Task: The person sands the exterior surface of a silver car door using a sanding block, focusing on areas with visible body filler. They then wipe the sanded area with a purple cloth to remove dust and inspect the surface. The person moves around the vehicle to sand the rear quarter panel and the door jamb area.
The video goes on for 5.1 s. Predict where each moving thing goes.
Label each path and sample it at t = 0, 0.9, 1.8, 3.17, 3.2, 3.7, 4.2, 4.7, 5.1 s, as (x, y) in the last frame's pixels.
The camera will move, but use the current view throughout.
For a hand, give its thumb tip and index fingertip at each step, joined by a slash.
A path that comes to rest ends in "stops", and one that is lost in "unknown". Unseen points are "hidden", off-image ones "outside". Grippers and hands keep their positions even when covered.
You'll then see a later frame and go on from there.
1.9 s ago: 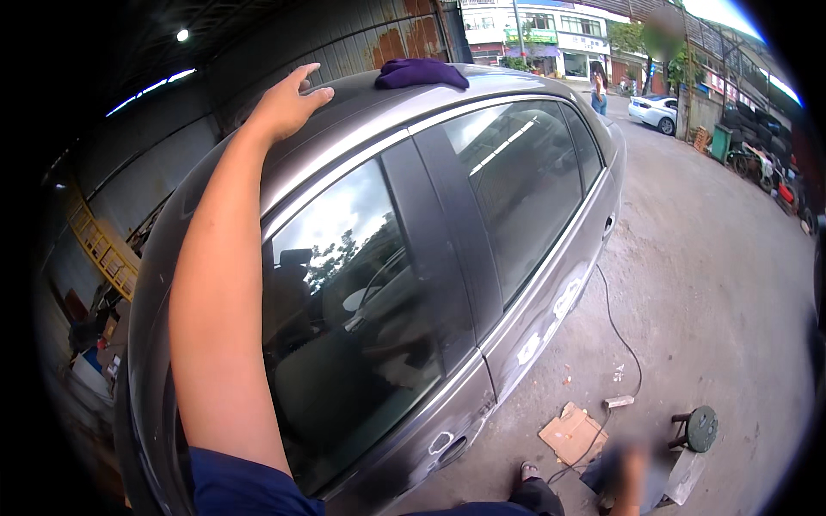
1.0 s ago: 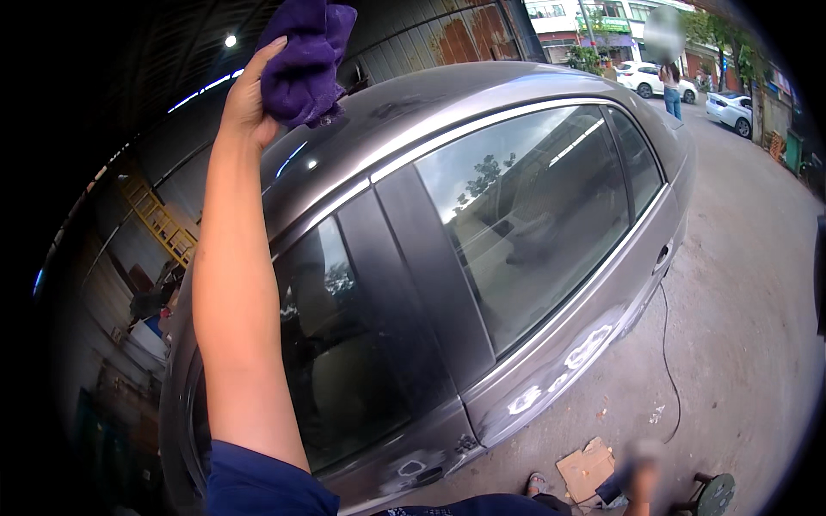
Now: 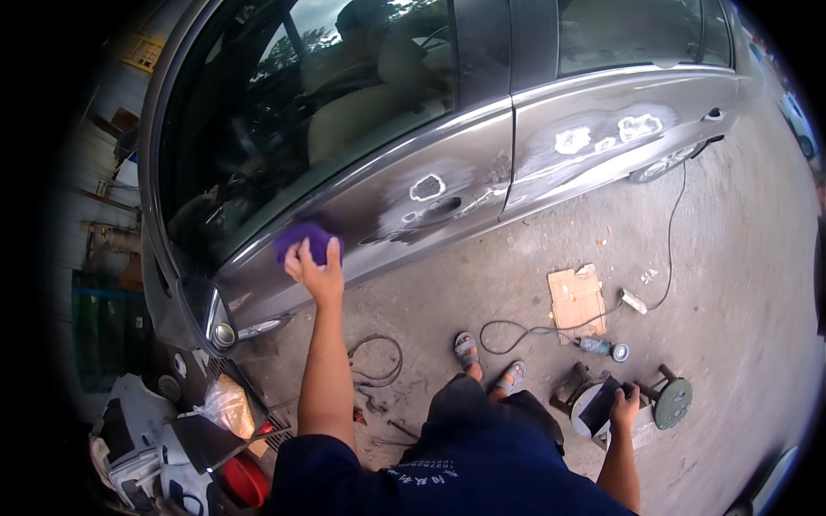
purple cloth: (305, 241) (380, 177) (497, 130) (366, 244) (359, 250) (370, 251) (414, 233) (462, 213) (371, 255)
sanding block with dark sandpaper: (603, 404) (549, 458) (571, 445) (485, 430) (484, 428) (464, 420) stops
left hand: (334, 243)/(306, 237) (398, 207)/(390, 181) (523, 149)/(529, 123) (372, 256)/(389, 245) (359, 264)/(375, 254) (368, 264)/(386, 253) (410, 247)/(429, 237) (459, 231)/(472, 225) (374, 270)/(385, 259)
right hand: (620, 391)/(625, 386) (565, 450)/(571, 446) (586, 441)/(593, 436) (492, 425)/(498, 420) (491, 425)/(496, 420) (474, 421)/(480, 417) stops

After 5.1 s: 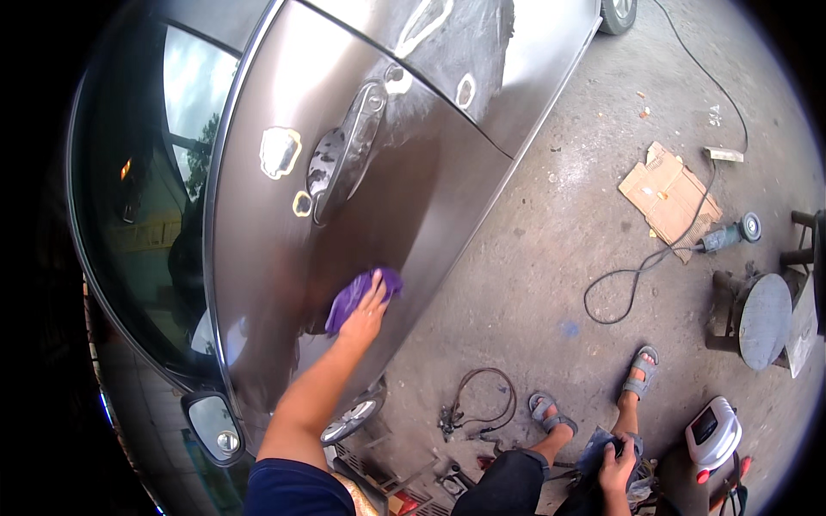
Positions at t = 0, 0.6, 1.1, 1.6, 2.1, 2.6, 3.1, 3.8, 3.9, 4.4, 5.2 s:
purple cloth: (360, 295) (392, 245) (427, 213) (403, 160) (406, 132) (347, 247) (292, 196) (277, 173) (274, 180) (268, 196) (314, 204)
sanding block with dark sandpaper: (600, 449) (620, 440) (615, 439) (611, 441) (621, 441) (617, 440) (605, 438) (605, 448) (603, 450) (605, 449) (608, 445)
left hand: (379, 311)/(385, 291) (416, 256)/(420, 242) (435, 241)/(439, 223) (417, 184)/(426, 151) (410, 158)/(425, 127) (348, 271)/(365, 240) (302, 210)/(325, 182) (305, 213)/(327, 188) (301, 208)/(318, 190) (288, 231)/(310, 205) (331, 201)/(340, 165)
right hand: (612, 446)/(618, 436) (635, 433)/(641, 425) (629, 436)/(633, 427) (625, 435)/(630, 425) (634, 434)/(639, 425) (632, 435)/(637, 425) (620, 431)/(625, 421) stops

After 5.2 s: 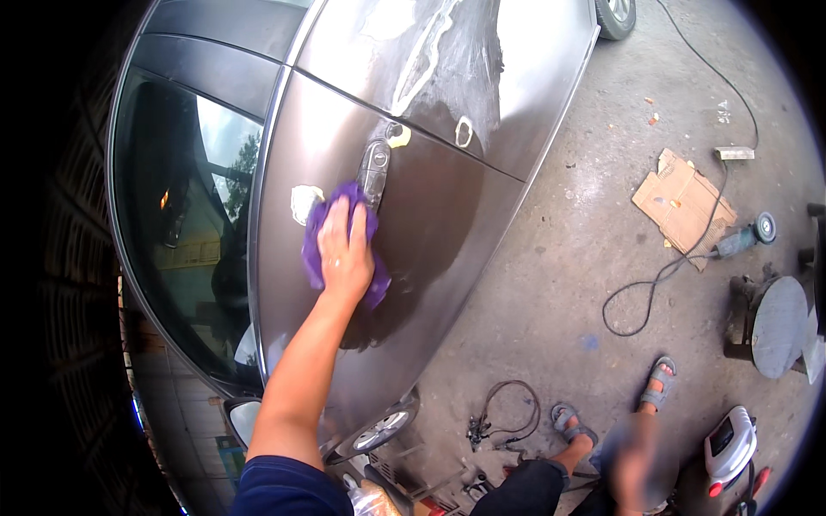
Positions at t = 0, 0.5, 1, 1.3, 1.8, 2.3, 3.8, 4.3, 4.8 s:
purple cloth: (342, 239) (352, 238) (369, 214) (332, 316) (340, 281) (435, 245) (298, 415) (292, 412) (301, 425)
sanding block with dark sandpaper: (613, 454) (623, 451) (617, 447) (608, 453) (609, 455) (621, 453) (581, 446) (556, 477) (529, 489)
left hand: (356, 235)/(361, 206) (367, 254)/(382, 232) (395, 232)/(405, 205) (346, 329)/(354, 308) (354, 302)/(365, 275) (448, 269)/(457, 247) (312, 395)/(291, 398) (296, 396)/(282, 399) (303, 420)/(288, 422)
right hand: (629, 443)/(637, 431) (638, 443)/(645, 433) (631, 443)/(638, 433) (622, 447)/(629, 436) (623, 448)/(629, 438) (633, 448)/(640, 439) (582, 447)/(592, 429) (554, 474)/(565, 459) (524, 476)/(530, 461)

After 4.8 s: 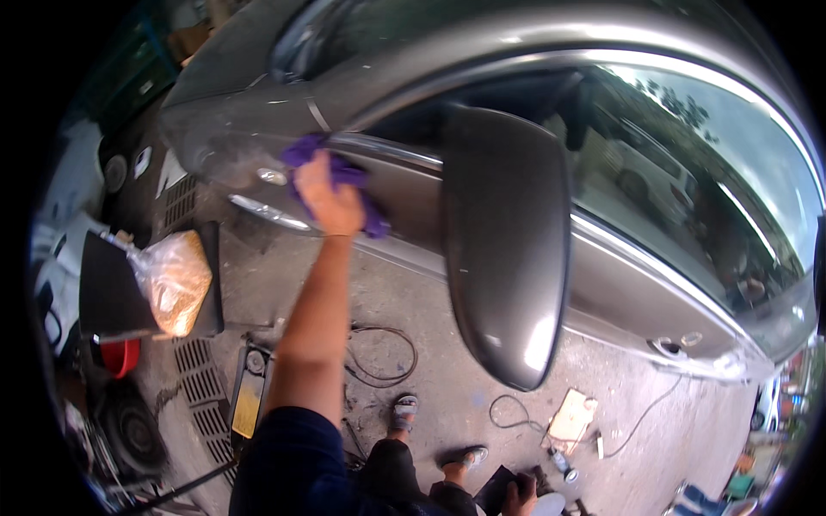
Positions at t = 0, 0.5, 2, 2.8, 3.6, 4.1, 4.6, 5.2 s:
purple cloth: (332, 183) (489, 256) (716, 333) (741, 361) (729, 364) (635, 330) (720, 367) (628, 366)
sanding block with dark sandpaper: (499, 490) (501, 499) (569, 512) (589, 474) (556, 482) (556, 480) (561, 469) (556, 483)
left hand: (343, 183)/(324, 151) (509, 258)/(486, 227) (705, 339)/(731, 330) (728, 373)/(734, 372) (718, 367)/(725, 370) (627, 335)/(627, 333) (710, 367)/(717, 370) (636, 365)/(636, 360)
right hand: (513, 484)/(519, 476) (509, 499)/(516, 493) (575, 515)/(575, 513) (589, 483)/(586, 484) (556, 491)/(553, 491) (556, 489)/(551, 489) (560, 478)/(556, 478) (555, 492)/(551, 491)

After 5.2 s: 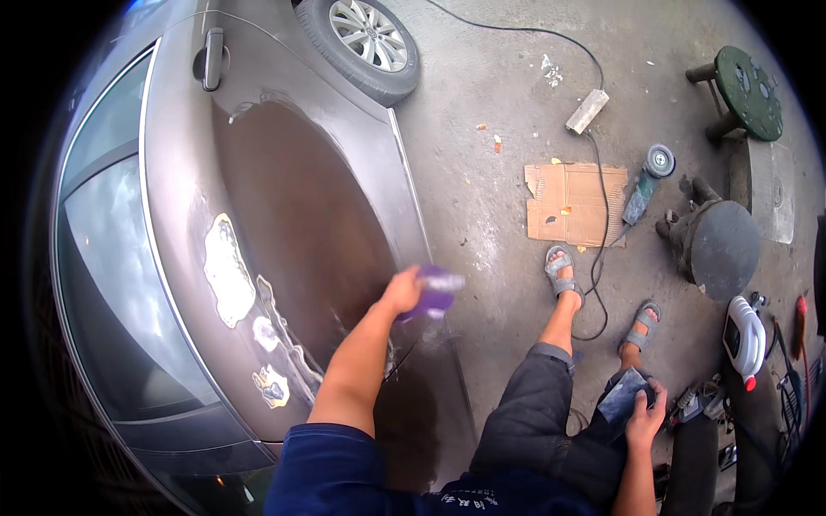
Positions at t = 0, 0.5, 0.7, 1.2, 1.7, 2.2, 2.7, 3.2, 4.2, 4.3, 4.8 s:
purple cloth: (432, 292) (418, 157) (430, 152) (433, 190) (376, 256) (235, 430) (229, 278) (312, 443) (308, 346) (341, 407) (374, 379)
sanding block with dark sandpaper: (625, 397) (619, 398) (615, 396) (616, 389) (635, 385) (633, 376) (625, 382) (633, 394) (627, 411) (629, 415) (632, 423)
left hand: (422, 279)/(418, 272) (404, 154)/(401, 149) (404, 136)/(408, 137) (414, 178)/(417, 181) (326, 243)/(348, 229) (217, 442)/(217, 432) (249, 264)/(220, 238) (325, 435)/(294, 428) (325, 365)/(328, 336) (352, 414)/(357, 390) (391, 397)/(388, 367)
right hand: (643, 393)/(649, 382) (634, 395)/(642, 384) (630, 392)/(637, 381) (633, 387)/(640, 374) (650, 379)/(657, 367) (650, 368)/(661, 344) (642, 372)/(649, 358) (649, 382)/(654, 368) (646, 400)/(650, 389) (647, 401)/(652, 390) (650, 411)/(655, 399)

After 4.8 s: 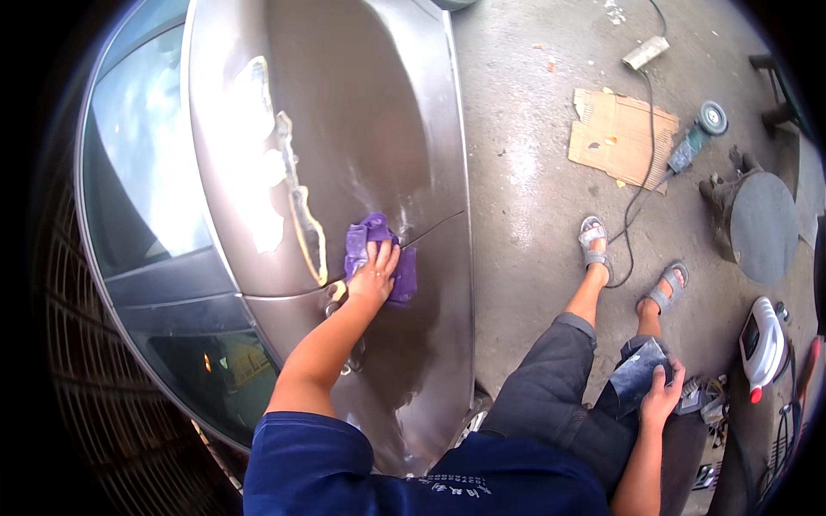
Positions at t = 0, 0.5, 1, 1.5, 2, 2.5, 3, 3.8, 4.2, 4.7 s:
purple cloth: (378, 255) (409, 178) (398, 118) (414, 234) (381, 217) (301, 41) (354, 99) outside (421, 127) (417, 87)
sanding block with dark sandpaper: (639, 377) (630, 378) (621, 377) (617, 371) (631, 363) (644, 334) (623, 307) (616, 297) (628, 309) (634, 320)
left hand: (392, 279)/(396, 245) (414, 200)/(424, 176) (414, 144)/(425, 122) (415, 245)/(428, 228) (382, 236)/(397, 202) (321, 60)/(315, 23) (357, 108)/(373, 83) outside (426, 146)/(434, 134) (428, 110)/(435, 93)
right hand: (661, 368)/(668, 358) (652, 372)/(659, 364) (642, 371)/(650, 364) (640, 366)/(646, 359) (656, 357)/(662, 348) (667, 329)/(672, 321) (647, 306)/(655, 300) (640, 296)/(647, 289) (652, 307)/(658, 301) (656, 313)/(663, 306)

